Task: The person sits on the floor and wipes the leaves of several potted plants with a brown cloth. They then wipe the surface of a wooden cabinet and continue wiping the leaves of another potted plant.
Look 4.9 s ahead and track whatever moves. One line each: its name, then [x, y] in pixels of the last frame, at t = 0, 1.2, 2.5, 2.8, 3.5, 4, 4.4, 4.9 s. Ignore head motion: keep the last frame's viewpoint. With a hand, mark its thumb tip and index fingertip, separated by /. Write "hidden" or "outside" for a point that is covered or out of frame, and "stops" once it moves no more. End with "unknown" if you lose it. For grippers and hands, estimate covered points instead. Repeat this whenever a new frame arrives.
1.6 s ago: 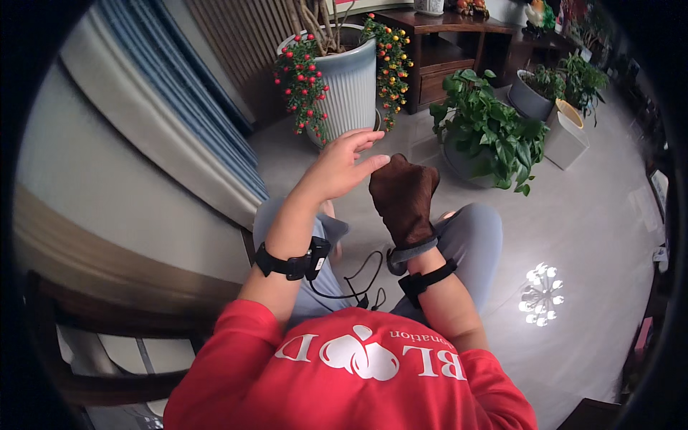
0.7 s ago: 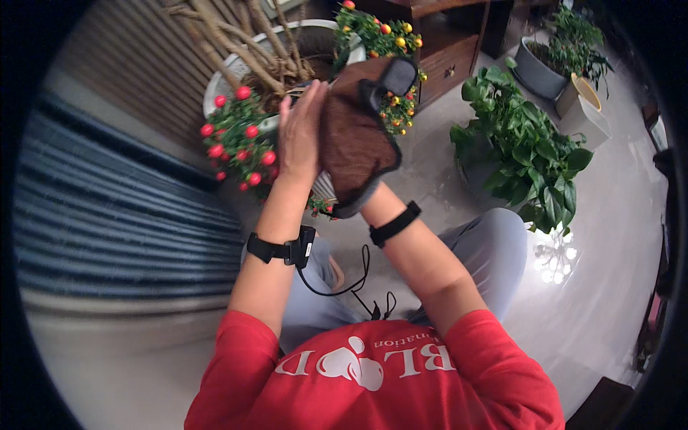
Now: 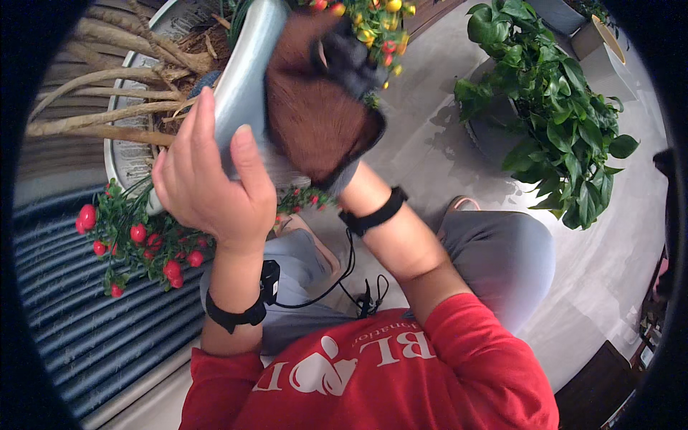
brown cloth: [320, 102] [305, 176] [280, 173] [253, 175] [297, 178] [331, 74] [363, 146] [451, 96]
left hand: [246, 123]/[210, 89] [255, 122]/[205, 78] [115, 184]/[81, 175] [127, 177]/[87, 167] [135, 195]/[88, 181] [192, 227]/[100, 203] [274, 191]/[241, 132] [290, 145]/[250, 82]
right hand: [297, 87]/[298, 69] [248, 140]/[255, 106] [278, 185]/[262, 165] [230, 190]/[224, 173] [283, 194]/[282, 180] [251, 96]/[257, 64] [300, 143]/[306, 129] [457, 38]/[442, 47]

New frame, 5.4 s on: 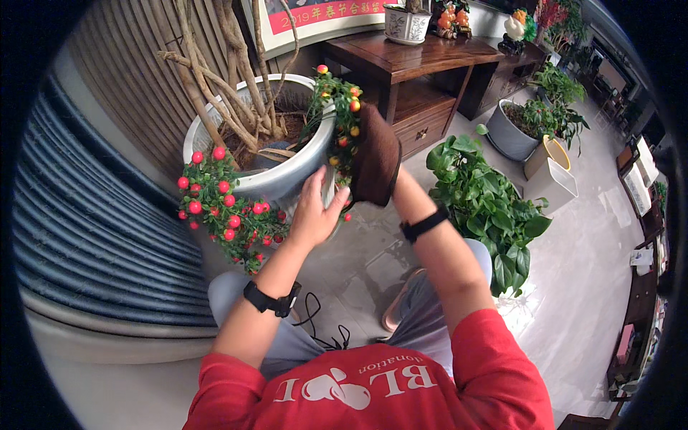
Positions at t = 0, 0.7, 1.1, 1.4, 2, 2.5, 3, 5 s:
brown cloth: [375, 156] [371, 193] [407, 153] [390, 172] [427, 197] [409, 200] [443, 201] [438, 230]
artificial vine with yellow and orange berries: [342, 118] [356, 126] [360, 137] [359, 136] [370, 151] [375, 148] [376, 161] [389, 171]
left hand: [343, 189]/[324, 165] [321, 137]/[363, 134] [344, 135]/[378, 131] [349, 141]/[383, 137] [340, 131]/[375, 119] [376, 168]/[393, 162] [367, 162]/[394, 165] [381, 188]/[408, 198]
right hand: [353, 123]/[354, 113] [344, 202]/[341, 166] [375, 154]/[385, 130] [369, 164]/[373, 142] [409, 179]/[413, 167] [405, 173]/[412, 161] [436, 177]/[439, 171] [428, 196]/[429, 203]

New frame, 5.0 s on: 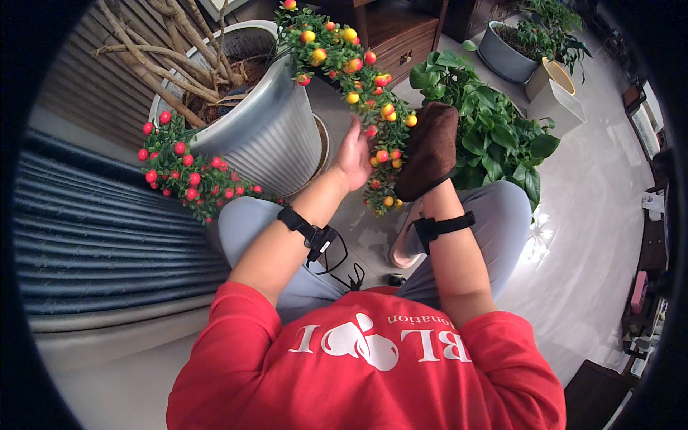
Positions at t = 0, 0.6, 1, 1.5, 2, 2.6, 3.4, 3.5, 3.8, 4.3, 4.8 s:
brown cloth: [429, 150] [421, 151] [422, 172] [417, 181] [403, 191] [417, 183] [409, 190] [410, 189] [397, 187] [412, 188] [400, 182]
artificial vine with yellow and orange berries: [360, 91] [364, 92] [380, 82] [377, 80] [381, 79] [369, 94] [359, 87] [359, 83] [351, 85] stops
left hand: [356, 112]/[391, 120] [383, 120]/[405, 122] [388, 105]/[397, 91] [414, 122]/[406, 94] [387, 98]/[409, 95] [407, 132]/[408, 129] [359, 99]/[383, 91] [352, 94]/[376, 84] [343, 86]/[366, 73] [338, 88]/[361, 78] [347, 89]/[370, 86]
right hand: [412, 114]/[415, 122] [403, 113]/[405, 114] [415, 119]/[409, 122] [417, 122]/[403, 111] [396, 135]/[405, 126] [413, 134]/[399, 133] [387, 144]/[386, 137] [395, 142]/[386, 137] [363, 164]/[365, 158] [402, 147]/[394, 142] [374, 165]/[378, 158]

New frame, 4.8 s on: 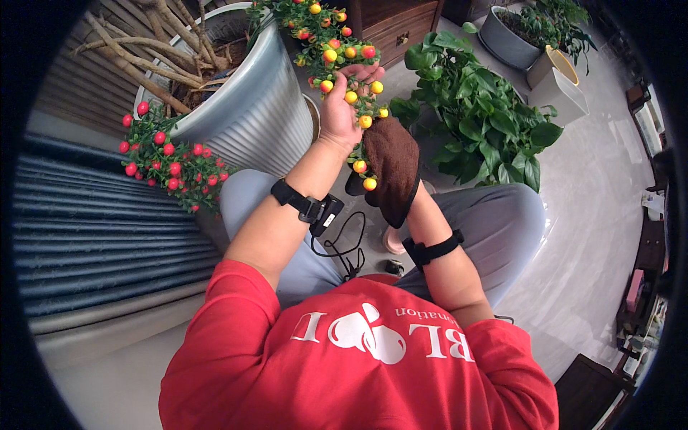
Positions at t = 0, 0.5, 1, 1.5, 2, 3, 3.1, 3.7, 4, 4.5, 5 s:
brown cloth: [391, 167] [389, 181] [397, 184] [410, 171] [412, 161] [162, 155] [174, 142] [166, 183] [250, 156] [211, 187] [254, 198]
artificial vine with yellow and orange berries: [339, 64] [336, 63] [340, 59] [332, 68] [330, 72] [310, 58] stops
artificial vine with red berries: [172, 161] [172, 161] [172, 161] [172, 161] [172, 161] [143, 170] [141, 143] [192, 213] [186, 152] [174, 140] [183, 166]
left hand: [336, 70]/[360, 66] [328, 65]/[351, 56] [331, 71]/[354, 62] [311, 78]/[336, 64] [341, 103]/[350, 109] [114, 155]/[137, 100] [114, 164]/[135, 107] [101, 197]/[119, 129] [124, 168]/[149, 140] [157, 151]/[189, 131] [129, 178]/[165, 139]
right hand: [365, 149]/[368, 141] [357, 164]/[360, 146] [371, 166]/[372, 145] [392, 177]/[394, 163] [401, 133]/[405, 139] [139, 154]/[124, 133] [149, 140]/[131, 120] [144, 192]/[126, 137] [228, 190]/[232, 127] [186, 205]/[168, 163] [222, 186]/[218, 154]

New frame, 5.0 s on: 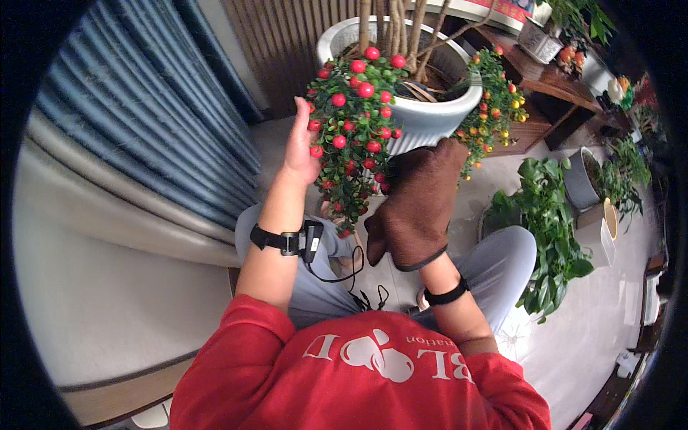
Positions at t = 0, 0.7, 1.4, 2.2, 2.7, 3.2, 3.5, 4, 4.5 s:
brown cloth: [419, 204] [408, 223] [418, 225] [422, 235] [436, 239] [411, 246] [451, 231] [441, 252] [492, 261]
artificial vine with red berries: [353, 129] [358, 141] [379, 141] [401, 154] [394, 151] [394, 157] [398, 162] [382, 141] [356, 138]
left hand: [298, 93]/[350, 93] [295, 113]/[335, 111] [349, 156]/[384, 160] [393, 190]/[413, 196] [398, 191]/[413, 199] [391, 193]/[408, 201] [400, 187]/[420, 192] [382, 186]/[380, 197] [479, 204]/[470, 203]
right hand: [396, 176]/[413, 150] [396, 192]/[396, 188] [402, 213]/[409, 192] [405, 210]/[413, 206] [416, 215]/[421, 217] [413, 231]/[416, 232] [442, 214]/[446, 210] [448, 234]/[443, 242] [499, 238]/[498, 246]

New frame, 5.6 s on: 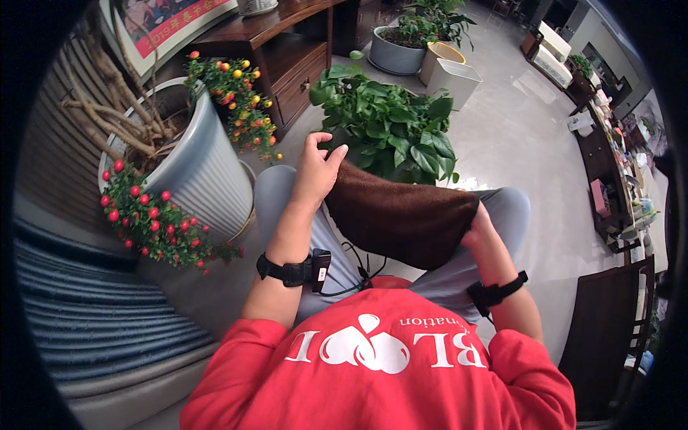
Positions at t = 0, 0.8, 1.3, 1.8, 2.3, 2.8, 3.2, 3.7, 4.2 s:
brown cloth: [398, 215] [492, 191] [482, 176] [467, 166] [448, 144] [451, 207] [420, 165] [469, 195] [424, 176]
left hand: [344, 146]/[334, 142] [495, 239]/[496, 224] [401, 149]/[405, 169] [411, 154]/[409, 165] [391, 140]/[412, 142] [390, 136]/[417, 143] [390, 134]/[421, 139] [387, 146]/[399, 156] [395, 151]/[422, 162]
right hand: [455, 189]/[438, 188] [488, 181]/[493, 172] [498, 158]/[487, 151] [480, 145]/[485, 142] [451, 134]/[455, 115] [451, 187]/[445, 174] [425, 163]/[420, 146] [475, 178]/[472, 165] [424, 178]/[421, 161]

